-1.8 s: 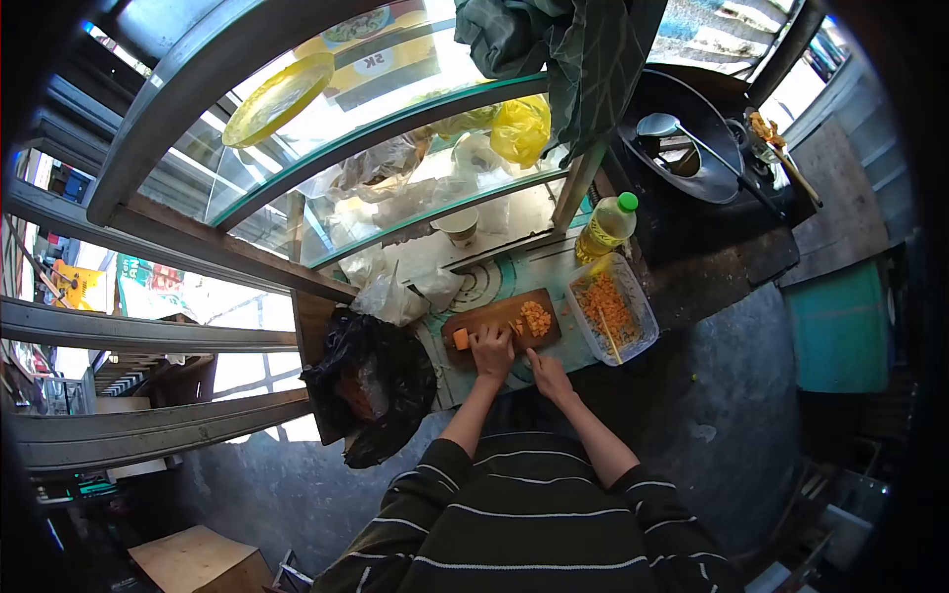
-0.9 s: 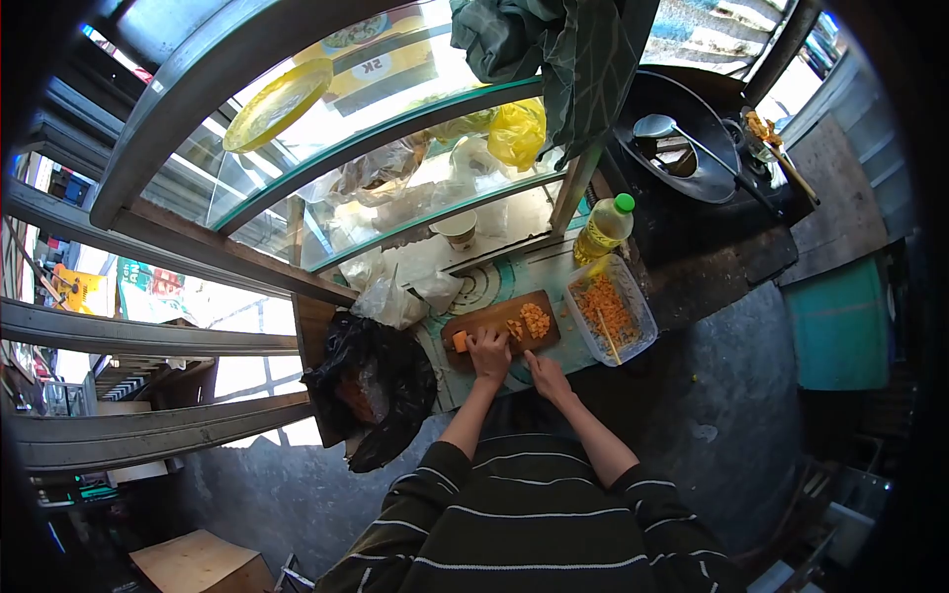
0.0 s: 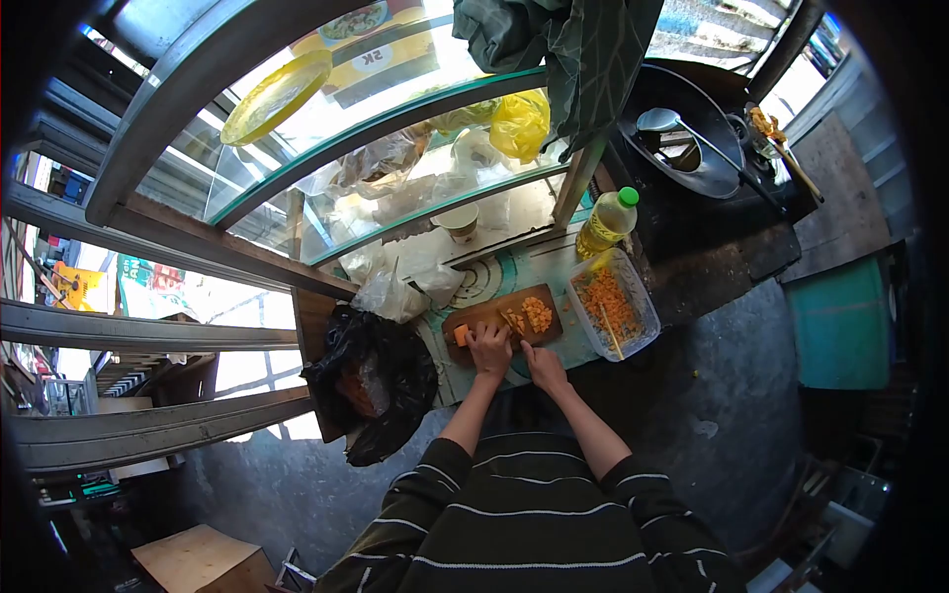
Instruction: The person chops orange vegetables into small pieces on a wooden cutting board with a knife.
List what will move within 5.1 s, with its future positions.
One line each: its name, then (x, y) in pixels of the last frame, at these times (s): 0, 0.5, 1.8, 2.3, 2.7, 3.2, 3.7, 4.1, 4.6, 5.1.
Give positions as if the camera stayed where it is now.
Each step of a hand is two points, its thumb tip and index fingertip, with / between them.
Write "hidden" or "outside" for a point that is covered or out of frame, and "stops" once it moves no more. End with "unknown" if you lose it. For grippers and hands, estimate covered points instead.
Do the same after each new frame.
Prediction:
kitchen knife with wooden handle: (519, 337) (522, 342) (524, 346) (521, 343) (521, 342) (524, 347) (520, 340) (537, 340) (550, 352) (521, 340)
left hand: (507, 335)/(507, 330) (508, 336)/(506, 332) (506, 337)/(505, 332) (507, 339)/(506, 332) (507, 337)/(506, 333) (507, 339)/(506, 334) (508, 335)/(506, 331) (517, 328)/(511, 317) (520, 313)/(511, 307) (480, 330)/(474, 322)
right hand: (524, 343)/(530, 361) (529, 346)/(537, 366) (530, 348)/(537, 365) (526, 344)/(531, 362) (528, 345)/(537, 365) (531, 347)/(539, 369) (526, 344)/(531, 360) (540, 347)/(551, 354) (559, 368)/(570, 374) (526, 357)/(536, 351)

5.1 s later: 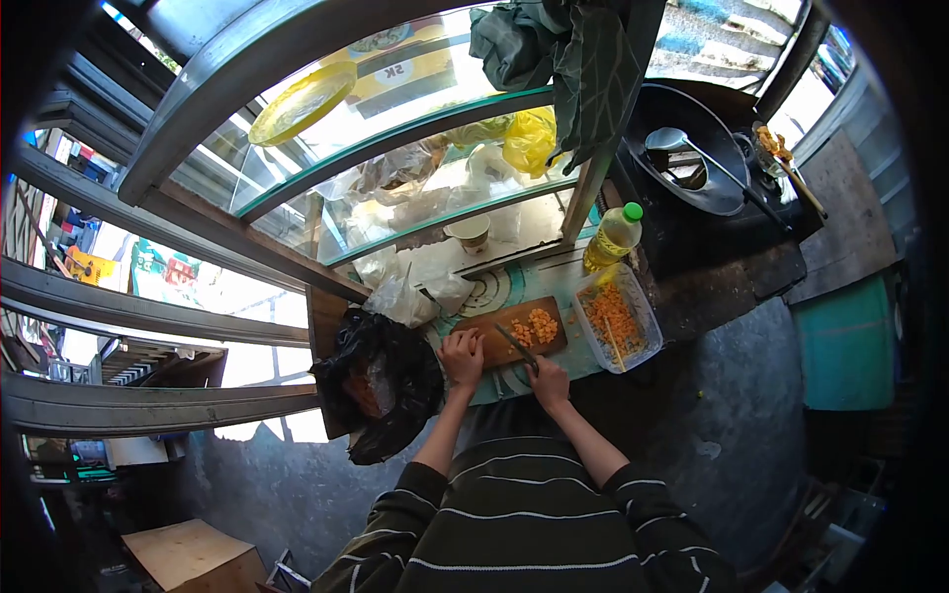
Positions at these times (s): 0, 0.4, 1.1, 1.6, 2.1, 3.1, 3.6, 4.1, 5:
kitchen knife with wooden handle: (522, 350) (520, 350) (511, 354) (552, 316) (560, 333) (610, 335) (637, 337) (635, 340) (583, 341)
pile of diced carrot pieces: (535, 329) (535, 329) (535, 329) (539, 328) (544, 323) (516, 341) (525, 337) stops
left hand: (482, 338)/(476, 330) (478, 353)/(466, 331) (478, 355)/(471, 336) (535, 333)/(512, 310) (553, 313)/(531, 291) (543, 305)/(538, 274) (591, 281)/(598, 276) (588, 285)/(599, 294) (565, 317)/(559, 312)
right hand: (526, 367)/(535, 361) (527, 368)/(537, 367) (525, 376)/(531, 361) (549, 339)/(559, 337) (563, 345)/(562, 356) (561, 345)/(560, 355) (645, 349)/(642, 355) (645, 357)/(646, 359) (583, 355)/(590, 344)

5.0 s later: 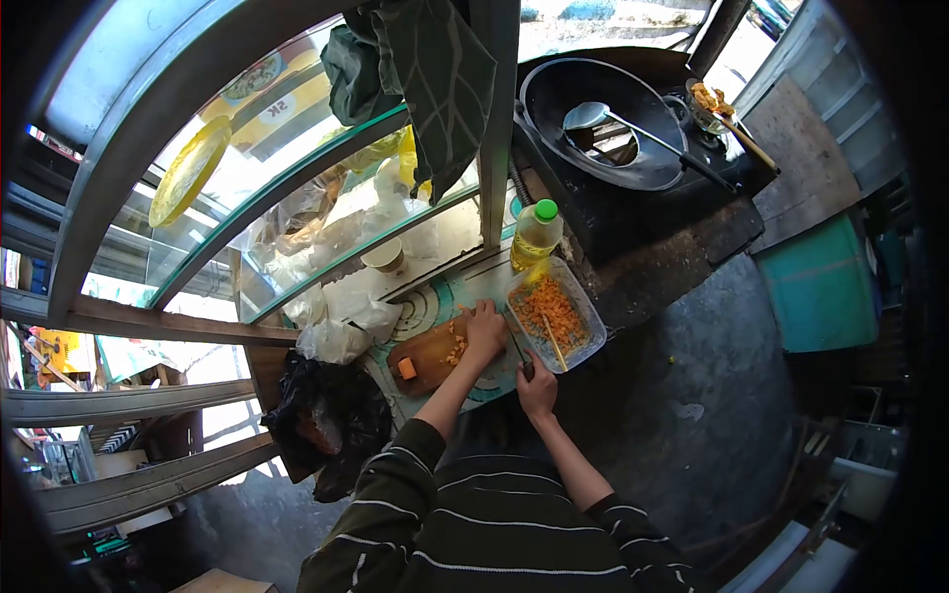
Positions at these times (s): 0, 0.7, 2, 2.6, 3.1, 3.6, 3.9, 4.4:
kitchen knife with wooden handle: (519, 350) (600, 344) (570, 347) (585, 358) (582, 354) (576, 350) (530, 368) (505, 338)
left hand: (499, 325)/(492, 321) (510, 317)/(507, 306) (531, 309)/(532, 302) (508, 331)/(504, 329) (531, 304)/(526, 301) (548, 312)/(545, 309) (480, 286)/(476, 285) (489, 335)/(487, 329)
right hand: (521, 364)/(527, 351) (585, 361)/(585, 358) (565, 370)/(571, 359) (579, 379)/(584, 369) (578, 379)/(582, 371) (571, 376)/(576, 366) (537, 384)/(543, 373) (508, 351)/(516, 342)

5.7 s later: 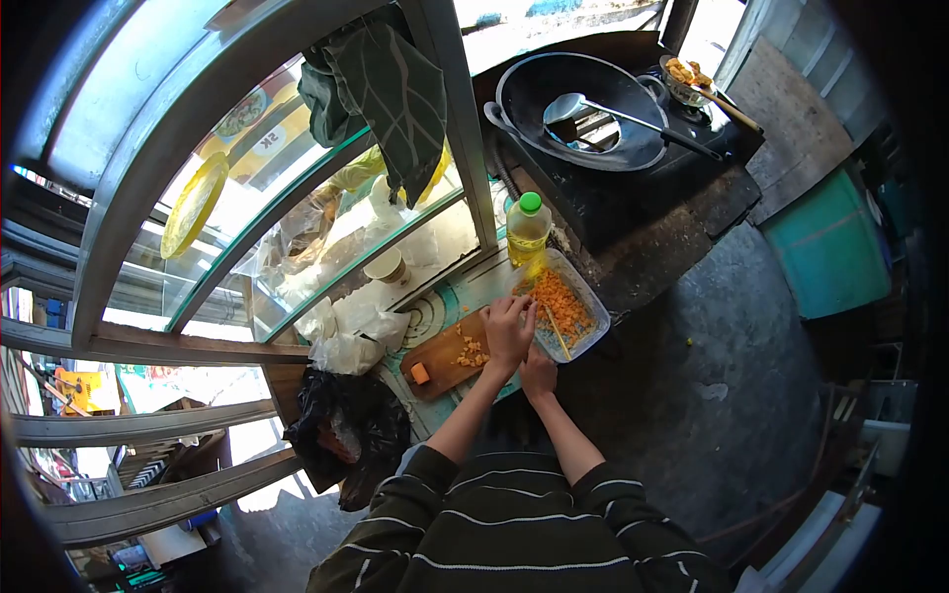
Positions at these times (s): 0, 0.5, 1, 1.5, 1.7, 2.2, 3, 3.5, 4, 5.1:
kitchen knife with wooden handle: hidden (538, 356) (514, 351) (531, 348) (578, 312) (585, 319) (593, 330) (591, 322) (510, 369) hidden
left hand: (535, 307)/(529, 302) (485, 284)/(486, 287) (478, 318)/(471, 316) (511, 333)/(505, 328) (515, 328)/(508, 327) (504, 318)/(499, 320) (465, 308)/(462, 303) (532, 296)/(529, 292) (456, 338)/(437, 322) (463, 332)/(446, 309)
right hand: (522, 353)/(528, 351) (542, 371)/(546, 367) (515, 367)/(523, 360) (531, 365)/(538, 361) (568, 335)/(574, 338) (572, 347)/(577, 351) (582, 354)/(586, 360) (579, 351)/(582, 355) (514, 382)/(521, 390) (476, 374)/(477, 381)

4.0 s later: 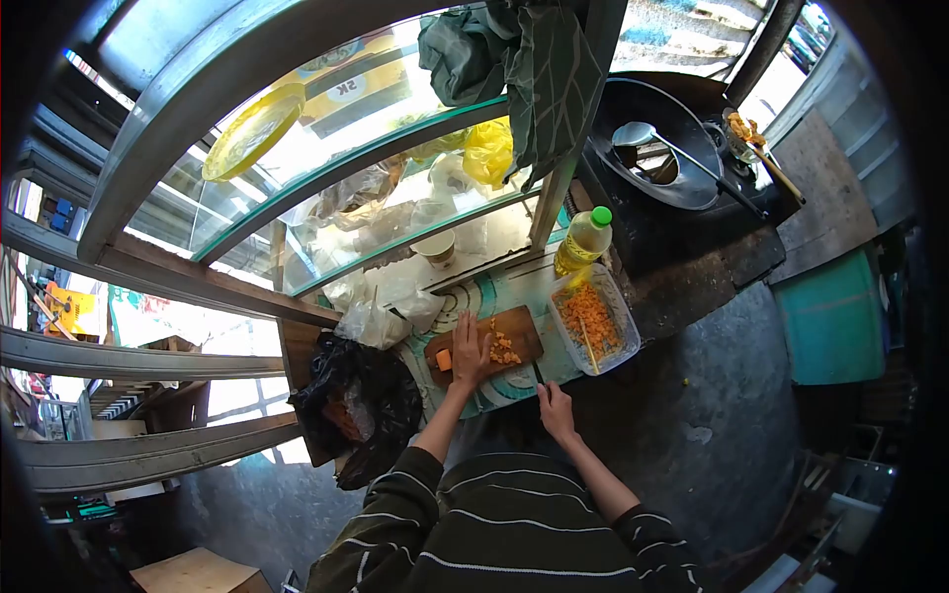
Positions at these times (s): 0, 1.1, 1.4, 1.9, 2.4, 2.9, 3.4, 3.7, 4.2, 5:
kitchen knife with wooden handle: (537, 372) hidden hidden (614, 344) (603, 354) (619, 364) (616, 361) (611, 358) (609, 357) (510, 354)
left hand: (491, 331)/(474, 312) (501, 327)/(490, 301) (531, 316)/(521, 280) (575, 293)/(576, 290) (548, 293)/(570, 294) (541, 329)/(538, 325) (547, 336)/(544, 333) (542, 336)/(541, 334) (584, 312)/(583, 307) (504, 364)/(472, 341)
right hand: (540, 385)/(543, 394) (505, 371)/(502, 378) (540, 364)/(534, 378) (624, 361)/(621, 362) (617, 374)/(617, 365) (629, 376)/(628, 370) (626, 384)/(626, 379) (621, 381)/(620, 376) (617, 386)/(617, 379) (532, 366)/(525, 355)

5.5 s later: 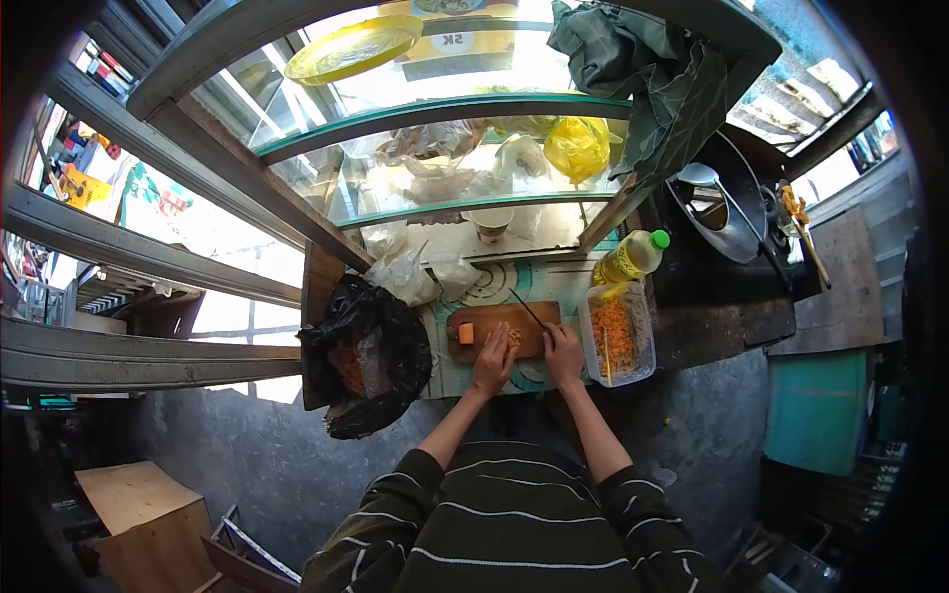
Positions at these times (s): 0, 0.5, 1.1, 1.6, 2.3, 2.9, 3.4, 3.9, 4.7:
left hand: (516, 350)/(506, 324) (500, 350)/(499, 335) (499, 341)/(496, 330) (519, 350)/(507, 333) (460, 349)/(454, 336) (499, 353)/(494, 330) (504, 344)/(502, 335) (530, 336)/(523, 334) (499, 351)/(496, 346)
right hand: (548, 333)/(550, 322) (508, 346)/(510, 327) (513, 333)/(513, 328) (611, 335)/(615, 331) (594, 340)/(603, 330) (517, 351)/(523, 330) (517, 343)/(515, 338) (617, 341)/(620, 333) (521, 360)/(527, 348)

